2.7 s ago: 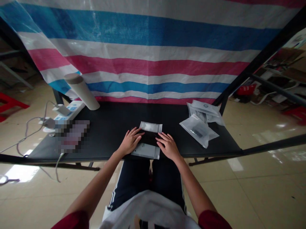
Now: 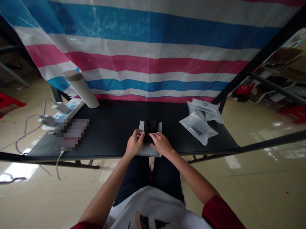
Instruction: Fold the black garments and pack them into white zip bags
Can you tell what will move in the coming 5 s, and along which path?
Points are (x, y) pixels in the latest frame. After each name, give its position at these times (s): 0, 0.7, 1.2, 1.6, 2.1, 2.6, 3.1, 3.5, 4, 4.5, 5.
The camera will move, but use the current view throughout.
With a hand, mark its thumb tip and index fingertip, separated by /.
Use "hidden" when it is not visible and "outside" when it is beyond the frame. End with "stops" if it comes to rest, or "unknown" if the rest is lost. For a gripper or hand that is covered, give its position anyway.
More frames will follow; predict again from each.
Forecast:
black garment: (150, 130) (150, 141) (152, 141) (170, 139) (163, 141) (158, 138) hidden hidden hidden hidden hidden
white zip bag: (146, 146) (146, 146) (146, 146) (148, 137) (142, 138) (144, 137) (143, 139) (145, 145) (146, 138) (145, 136) (144, 139)
left hand: (144, 134)/(143, 133) (147, 136)/(150, 135) (154, 146)/(153, 137) (157, 142)/(157, 138) (152, 144)/(151, 145) (154, 142)/(153, 146) (155, 141)/(155, 146) (156, 142)/(155, 147) (156, 143)/(155, 146) (157, 147)/(155, 142) (156, 151)/(156, 154)
right hand: (151, 143)/(147, 135) (151, 149)/(147, 141) (153, 148)/(155, 134) (169, 139)/(169, 134) (168, 136)/(163, 136) (156, 136)/(156, 138) (150, 138)/(152, 141) (150, 137)/(150, 139) (151, 134)/(150, 139) (160, 138)/(158, 137) (157, 147)/(161, 146)

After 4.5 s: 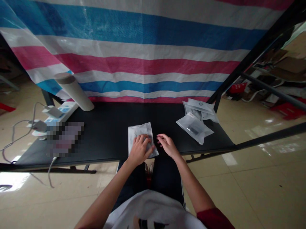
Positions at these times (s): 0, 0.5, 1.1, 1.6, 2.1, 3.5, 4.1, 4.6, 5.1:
white zip bag: (142, 138) (141, 141) (150, 152) (147, 151) (132, 131) (104, 113) stops
white zip bag: (194, 127) (194, 127) (194, 127) (194, 127) (194, 127) (151, 142) (143, 151) (142, 151) (145, 144)
left hand: (154, 148)/(152, 143) (153, 152)/(153, 155) (162, 171)/(164, 174) (159, 169)/(161, 172) (137, 147)/(141, 142) (125, 127)/(121, 121) (155, 127)/(156, 124) (150, 130)/(150, 131) (150, 123)/(150, 124)
right hand: (157, 139)/(155, 138) (154, 148)/(158, 147) (160, 131)/(163, 133) (154, 146)/(155, 149) (153, 147)/(151, 146) (164, 135)/(168, 128) (150, 133)/(148, 131) (153, 130)/(151, 131) (154, 142)/(153, 146)

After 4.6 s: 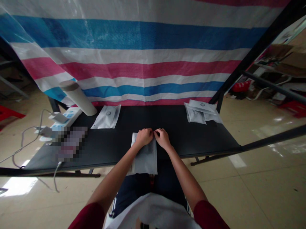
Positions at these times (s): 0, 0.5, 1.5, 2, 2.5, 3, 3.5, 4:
white zip bag: (144, 155) (146, 148) (147, 145) (149, 146) (149, 146) (148, 147) (150, 152) (150, 152)
black garment: hidden hidden hidden (161, 140) (165, 140) (159, 139) (152, 141) (150, 141)
left hand: (152, 132)/(152, 134) (152, 126)/(152, 127) (147, 140)/(143, 130) (153, 144)/(148, 133) (155, 145)/(152, 134) (145, 140)/(144, 131) (139, 139)/(130, 128) (136, 147)/(136, 136)
right hand: (155, 132)/(154, 134) (156, 145)/(155, 149) (155, 139)/(153, 137) (161, 138)/(160, 137) (166, 139)/(167, 138) (164, 138)/(165, 136) (167, 137)/(167, 133) (164, 145)/(165, 140)

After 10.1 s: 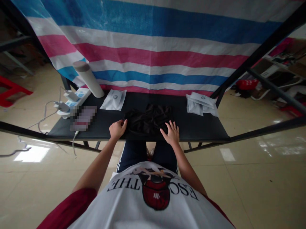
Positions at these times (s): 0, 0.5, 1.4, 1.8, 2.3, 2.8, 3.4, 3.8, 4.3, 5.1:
black garment: (148, 122) (152, 121) (152, 124) (153, 120) (152, 122) (152, 124) (153, 127) (152, 124) (154, 124) (153, 126)
left hand: (127, 121)/(124, 126) (147, 114)/(146, 112) (134, 139)/(143, 133) (140, 121)/(138, 122) (141, 121)/(139, 119) (138, 122)/(139, 121) (140, 123)/(139, 126) (140, 121)/(139, 117) (154, 136)/(152, 128) (145, 141)/(153, 136)
right hand: (161, 130)/(165, 123) (159, 129)/(161, 123) (168, 139)/(164, 135) (167, 123)/(167, 124) (165, 122)/(168, 117) (168, 122)/(166, 121) (167, 121)/(165, 124) (166, 124)/(166, 122) (157, 107)/(158, 105) (155, 144)/(152, 134)

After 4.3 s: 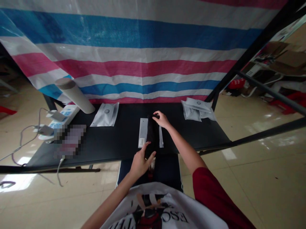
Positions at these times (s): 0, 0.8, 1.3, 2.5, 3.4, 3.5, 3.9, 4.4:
black garment: (153, 136) (151, 138) (149, 133) (151, 141) (165, 134) (164, 135) (158, 136) (161, 136)
left hand: (153, 153)/(150, 143) (144, 158)/(152, 151) (147, 139)/(145, 135) (147, 138)/(148, 135) (157, 141)/(153, 141) (156, 140)/(153, 142) (151, 136)/(153, 139) (160, 139)/(159, 144)
right hand: (154, 118)/(154, 115) (155, 160)/(151, 149) (152, 139)/(154, 135) (152, 143)/(153, 135) (168, 134)/(166, 132) (167, 133)/(164, 132) (163, 133)/(159, 134) (158, 133)/(157, 134)

